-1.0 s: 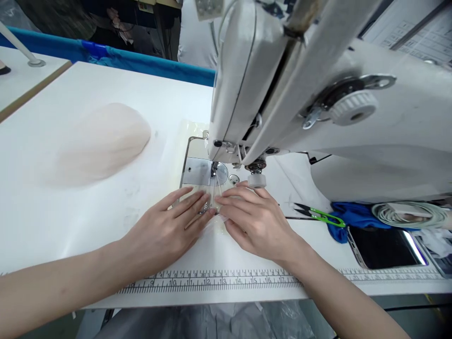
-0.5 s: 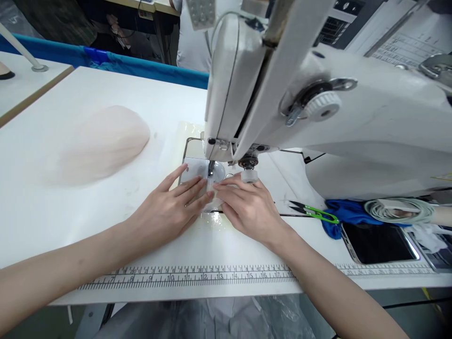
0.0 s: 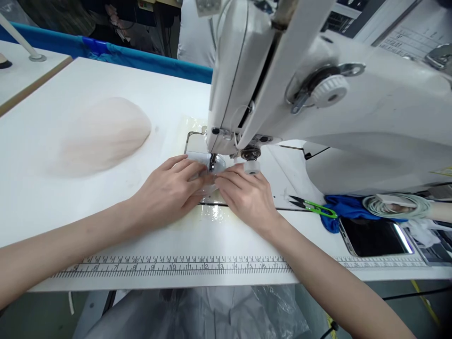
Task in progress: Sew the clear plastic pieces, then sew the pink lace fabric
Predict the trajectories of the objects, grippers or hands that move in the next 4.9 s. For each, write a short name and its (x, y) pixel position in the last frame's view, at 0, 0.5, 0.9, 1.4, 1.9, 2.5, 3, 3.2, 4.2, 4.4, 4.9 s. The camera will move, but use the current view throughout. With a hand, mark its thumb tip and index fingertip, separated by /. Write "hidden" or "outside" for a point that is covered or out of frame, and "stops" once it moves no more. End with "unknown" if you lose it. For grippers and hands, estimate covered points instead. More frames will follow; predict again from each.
sheer pale pink mesh piece: (210, 183) (210, 183) (211, 180) (210, 176) (211, 174) (211, 172) (210, 169) (208, 172) (214, 182) stops
left hand: (206, 189)/(215, 176) (200, 192)/(215, 185) (201, 189)/(216, 179) (201, 184)/(213, 175) (204, 181)/(214, 174) (204, 177)/(214, 173) (207, 183)/(210, 167) (207, 190)/(200, 173) (202, 190)/(216, 175) stops
right hand: (223, 182)/(217, 181) (220, 190)/(214, 191) (222, 187)/(215, 187) (222, 184)/(214, 182) (224, 181)/(215, 179) (223, 178)/(216, 175) (226, 177)/(217, 172) (235, 177)/(217, 174) (230, 182)/(217, 170) stops

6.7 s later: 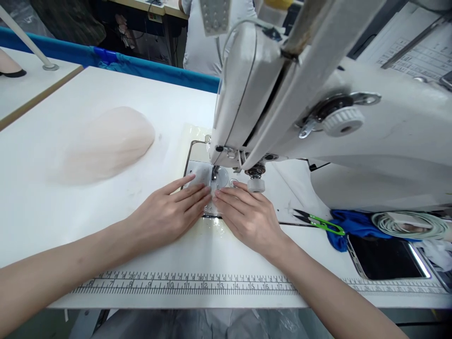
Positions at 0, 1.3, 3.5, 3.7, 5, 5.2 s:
sheer pale pink mesh piece: (213, 193) (210, 186) (191, 218) (209, 207) (202, 210) (202, 209)
left hand: (203, 207)/(214, 195) (208, 200)/(212, 183) (194, 210)/(182, 207) (198, 227)/(198, 196) (206, 204)/(211, 207) (207, 205)/(212, 208)
right hand: (222, 204)/(214, 200) (218, 197)/(216, 184) unknown

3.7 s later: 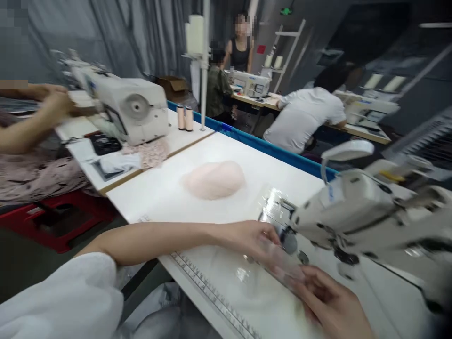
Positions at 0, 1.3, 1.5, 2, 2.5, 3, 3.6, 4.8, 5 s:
sheer pale pink mesh piece: (284, 266) (280, 266) (280, 265) (279, 265) (283, 270) (275, 281) (281, 256) (286, 258) (286, 258)
left hand: (277, 278)/(277, 251) (283, 262)/(287, 268) (285, 264)/(288, 269) (285, 264)/(288, 270) (290, 270)/(291, 269) (279, 275)/(285, 284) (274, 258)/(291, 248) (281, 256)/(293, 254) (281, 256)/(294, 255)
right hand: (289, 275)/(290, 278) (294, 274)/(297, 274) (293, 274)/(297, 268) (293, 275)/(295, 271) (307, 282)/(294, 279) (298, 303)/(288, 313) (284, 254)/(284, 261) (300, 267)/(291, 250) (299, 266)/(291, 251)

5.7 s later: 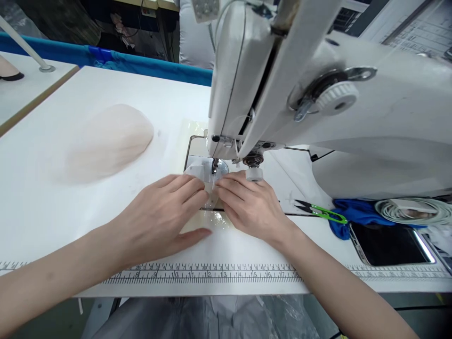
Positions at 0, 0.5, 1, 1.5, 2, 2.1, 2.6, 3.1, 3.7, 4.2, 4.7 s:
sheer pale pink mesh piece: (210, 186) (210, 188) (211, 193) (214, 189) (212, 182) (212, 181) (212, 178) (211, 175) (212, 175) (207, 191) (213, 182)
left hand: (208, 220)/(205, 202) (198, 181)/(210, 184) (209, 194)/(209, 194) (202, 198)/(217, 191) (202, 188)/(217, 182) (200, 190)/(215, 184) (203, 188)/(215, 182) (204, 184)/(215, 177) (213, 207)/(208, 173) (193, 177)/(210, 177) (200, 184)/(213, 179)
right hand: (227, 195)/(217, 193) (223, 186)/(218, 189) (223, 190)/(220, 194) (224, 192)/(218, 197) (221, 189)/(217, 187) (219, 192)/(216, 187) (220, 189)/(218, 183) (220, 187)/(218, 177) (230, 184)/(220, 179) (228, 198)/(210, 190) (224, 190)/(218, 190)

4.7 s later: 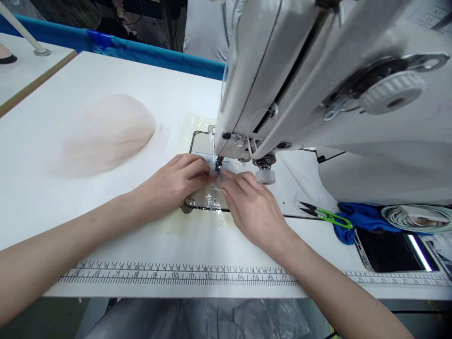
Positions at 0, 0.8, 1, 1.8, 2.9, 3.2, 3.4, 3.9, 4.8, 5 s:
sheer pale pink mesh piece: (217, 181) (218, 178) (218, 176) (216, 181) (216, 179) (215, 180) (216, 178) (216, 174) (205, 202) (192, 220)
left hand: (203, 182)/(217, 178) (200, 186)/(220, 180) (199, 186)/(220, 179) (195, 185)/(216, 179) (204, 185)/(217, 175) (205, 184)/(216, 173) (205, 181)/(215, 168) (205, 179)/(216, 165) (205, 198)/(197, 203) (181, 199)/(177, 202)
right hand: (228, 190)/(222, 189) (225, 184)/(223, 176) (225, 185)/(224, 178) (231, 187)/(222, 195) (224, 193)/(219, 188) (223, 194)/(219, 189) (223, 194)/(219, 183) (228, 184)/(224, 173) (221, 242)/(213, 210) (205, 242)/(205, 226)

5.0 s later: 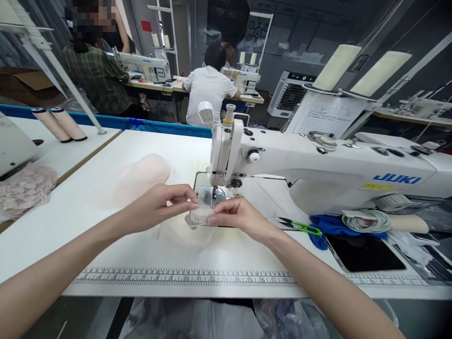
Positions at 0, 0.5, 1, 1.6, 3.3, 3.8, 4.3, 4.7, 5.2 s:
sheer pale pink mesh piece: (201, 215) (184, 224) (155, 218) (144, 170) hidden hidden hidden hidden hidden
narrow translucent strip: hidden hidden hidden hidden (254, 201) (234, 226) (235, 225) (226, 231) (215, 256)
left hand: (195, 202)/(191, 208) (169, 225)/(181, 219) (154, 208)/(154, 220) (132, 151)/(137, 155) unknown
right hand: (208, 221)/(207, 220) (192, 200)/(182, 213) (171, 207)/(167, 209) (162, 163)/(156, 153) (261, 208)/(259, 210) (250, 228)/(239, 223) (248, 228)/(261, 255) (230, 221)/(245, 252) (230, 215)/(224, 231)

